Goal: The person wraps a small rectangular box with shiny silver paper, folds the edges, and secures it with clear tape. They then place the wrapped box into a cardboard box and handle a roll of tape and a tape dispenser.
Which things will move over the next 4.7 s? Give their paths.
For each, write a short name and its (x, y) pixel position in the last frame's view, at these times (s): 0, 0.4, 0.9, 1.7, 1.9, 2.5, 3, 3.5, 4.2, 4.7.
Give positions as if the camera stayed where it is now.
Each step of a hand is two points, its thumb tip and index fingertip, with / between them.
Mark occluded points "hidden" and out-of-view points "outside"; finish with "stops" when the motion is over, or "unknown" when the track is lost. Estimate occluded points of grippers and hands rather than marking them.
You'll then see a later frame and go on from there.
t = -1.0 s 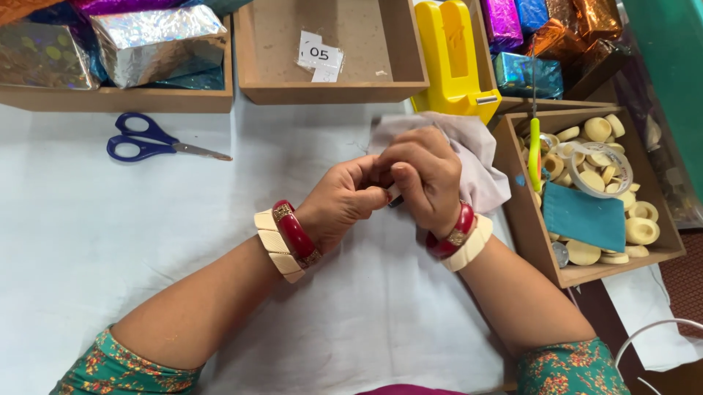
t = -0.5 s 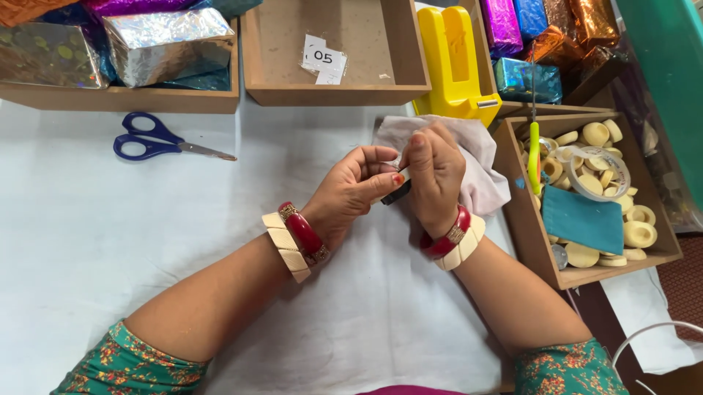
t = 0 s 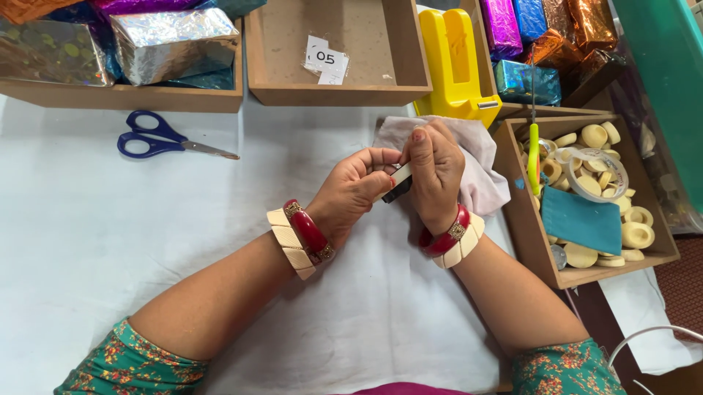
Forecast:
cream tape roll with black hub: (399, 181) (401, 181) (406, 178) (406, 176) (405, 175) (412, 171) (405, 180) stops
left hand: (392, 177)/(401, 161) (391, 182)/(401, 160) (397, 177)/(401, 162) (394, 180)/(395, 172) (395, 181)/(389, 175) (398, 171)/(398, 160) (398, 176)/(403, 165) (395, 182)/(407, 162) (395, 176)/(399, 164) (396, 185)/(402, 167)
right hand: (420, 131)/(409, 161) (423, 130)/(411, 159) (433, 124)/(417, 154) (428, 125)/(415, 155) (427, 124)/(414, 154) (441, 120)/(420, 151) (431, 134)/(411, 158) (441, 127)/(418, 154) stops

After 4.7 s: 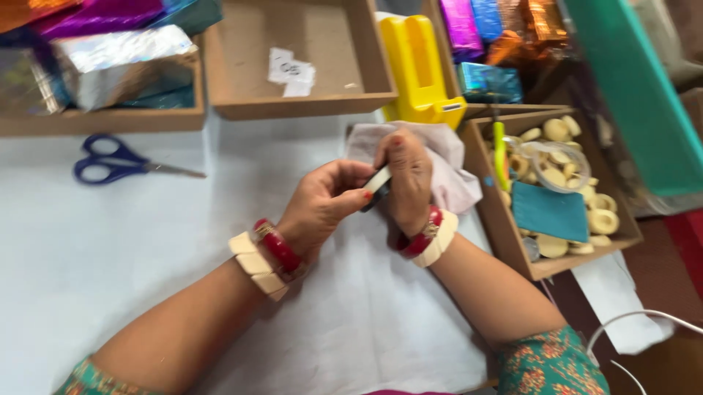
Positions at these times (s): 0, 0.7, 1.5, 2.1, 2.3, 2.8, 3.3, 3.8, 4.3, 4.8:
cream tape roll with black hub: (377, 185) (376, 183) (371, 204) (375, 202) (373, 202) (376, 203) (383, 198) stops
left hand: (368, 194)/(374, 176) (364, 177)/(366, 172) (359, 192)/(357, 194) (359, 186)/(361, 184) (358, 187)/(359, 192) (361, 187)/(363, 189) (371, 210)/(374, 205) (375, 209)/(373, 209) (378, 208)/(371, 203) (376, 207)/(368, 211)
right hand: (406, 137)/(387, 160) (404, 135)/(384, 160) (383, 142)/(376, 173) (387, 139)/(377, 175) (386, 140)/(375, 172) (387, 140)/(377, 175) (394, 138)/(380, 176) (390, 140)/(379, 180) stops

